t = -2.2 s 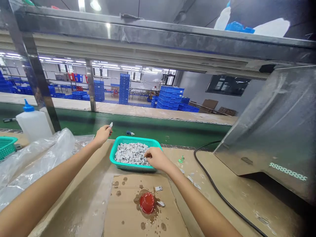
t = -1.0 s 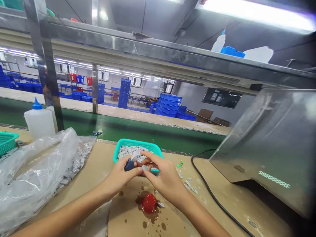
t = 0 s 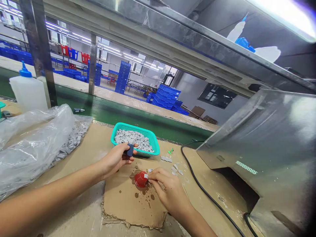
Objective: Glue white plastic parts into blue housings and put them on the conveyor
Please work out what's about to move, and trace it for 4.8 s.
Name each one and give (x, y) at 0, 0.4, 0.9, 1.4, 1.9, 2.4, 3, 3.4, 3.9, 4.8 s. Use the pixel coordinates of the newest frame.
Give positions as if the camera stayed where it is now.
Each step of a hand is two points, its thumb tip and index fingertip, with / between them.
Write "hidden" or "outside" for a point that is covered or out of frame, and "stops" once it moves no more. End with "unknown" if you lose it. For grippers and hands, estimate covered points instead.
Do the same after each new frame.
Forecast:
blue housing with white tip: (129, 151) (137, 151) (132, 150) (135, 150) (136, 152) (125, 140) (112, 114) (104, 119) (85, 117) (85, 117)
blue housing with white tip: hidden (177, 132) (177, 132) (177, 132) (177, 132) (177, 132) (177, 132) (177, 132) (164, 135) (132, 141)
small white plastic part: (146, 176) (147, 174) (146, 171) (153, 152) (144, 153) hidden hidden hidden hidden hidden
left hand: (130, 146)/(137, 145) (140, 152)/(140, 148) (136, 149)/(139, 143) (142, 154)/(142, 147) (143, 156)/(143, 148) (128, 133)/(132, 130) (121, 112)/(123, 112) (123, 118)/(122, 116) (168, 133)/(167, 132) (143, 148)/(138, 146)
right hand: (153, 177)/(146, 180) (154, 176)/(146, 179) (154, 172)/(147, 175) (156, 154)/(154, 153) (149, 156)/(144, 156) (146, 140)/(139, 132) (144, 143)/(142, 143) (147, 144)/(144, 141) unknown

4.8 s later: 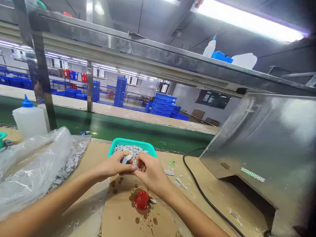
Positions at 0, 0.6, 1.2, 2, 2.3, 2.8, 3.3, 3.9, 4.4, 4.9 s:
blue housing with white tip: (126, 159) (120, 164) (127, 156) (132, 169) (134, 171) (135, 171) (113, 143) (113, 135) (106, 139) (107, 133)
small white plastic part: (135, 165) (143, 183) (143, 196) (142, 180) (139, 172) hidden hidden hidden hidden hidden
left hand: (138, 167)/(132, 164) (129, 163)/(129, 160) (129, 160)/(130, 155) (133, 172)/(135, 166) (134, 175)/(137, 169) (136, 174)/(138, 170) (117, 142)/(121, 140) (114, 137)/(115, 134) (105, 136)/(102, 133) (104, 136)/(100, 124)
right hand: (135, 168)/(137, 169) (148, 183)/(144, 186) (148, 199)/(143, 202) (147, 183)/(143, 185) (144, 175)/(141, 173) (141, 174)/(137, 175) (144, 155)/(138, 149) (146, 158)/(141, 156) (148, 156)/(141, 155) (148, 151)/(143, 150)

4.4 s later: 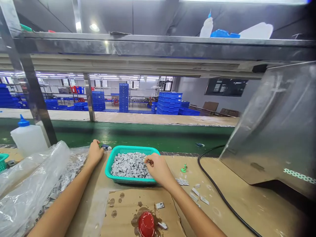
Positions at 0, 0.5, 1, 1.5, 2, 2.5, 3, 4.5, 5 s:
blue housing with white tip: (105, 148) (100, 143) (77, 144) (77, 144) (77, 144) (77, 144) (77, 144) hidden hidden
blue housing with white tip: (200, 145) (200, 145) (200, 145) (200, 145) (200, 145) (200, 145) hidden (144, 143) (127, 157)
left hand: (103, 146)/(101, 143) (102, 145)/(97, 133) (98, 145)/(91, 133) (102, 142)/(102, 128) (123, 142)/(132, 135) (127, 153)/(125, 130) (136, 162)/(121, 138) (148, 137)/(147, 137) (133, 149)/(131, 149)
right hand: (150, 164)/(143, 164) (150, 158)/(144, 157) (150, 160)/(143, 157) (151, 160)/(143, 156) (151, 161)/(144, 157) (151, 162)/(143, 160) unknown

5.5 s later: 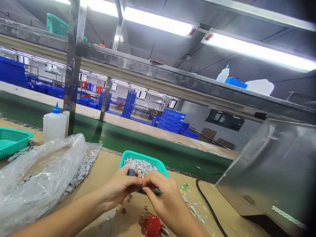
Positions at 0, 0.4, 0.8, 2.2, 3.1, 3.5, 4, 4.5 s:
blue housing with white tip: (132, 172) (131, 178) (131, 188) (142, 193) (146, 205) (144, 199) (120, 145) (118, 145)
small white plastic part: hidden (147, 190) (160, 213) (157, 218) (154, 204) (149, 200) hidden hidden
left hand: (146, 180)/(139, 175) (148, 190)/(138, 181) (135, 179)/(136, 177) (147, 196)/(147, 190) (153, 214)/(144, 205) (152, 207)/(149, 197) (123, 141)/(126, 149) (123, 146)/(122, 142)
right hand: (145, 186)/(143, 192) (153, 194)/(148, 201) (168, 213)/(164, 216) (165, 225)/(158, 227) (160, 211)/(156, 210) (156, 211)/(147, 207) (157, 177)/(150, 174) unknown

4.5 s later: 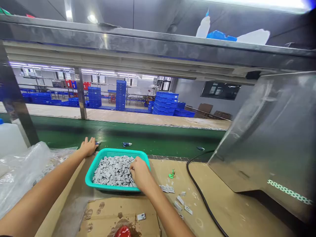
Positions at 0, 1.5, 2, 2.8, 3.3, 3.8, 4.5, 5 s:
blue housing with white tip: (97, 144) outside outside outside hidden hidden hidden hidden
blue housing with white tip: (127, 144) (73, 208) (83, 209) (95, 205) (87, 204) (95, 205) (93, 220) (72, 179)
small white plastic part: hidden (89, 221) (119, 236) outside (117, 230) (116, 230) (100, 222) hidden
left hand: (101, 143)/(101, 139) (91, 222)/(82, 208) (90, 191)/(96, 194) (95, 205)/(103, 195) (91, 201)/(99, 193) (94, 213)/(99, 201) outside/(101, 216) (78, 170)/(85, 165)

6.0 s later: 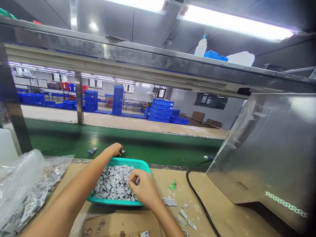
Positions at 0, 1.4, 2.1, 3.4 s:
blue housing with white tip: (121, 151) outside outside outside
left hand: (124, 145)/(124, 144) outside outside/(95, 229) (93, 234)/(101, 220)
right hand: (134, 183)/(130, 184) outside outside outside

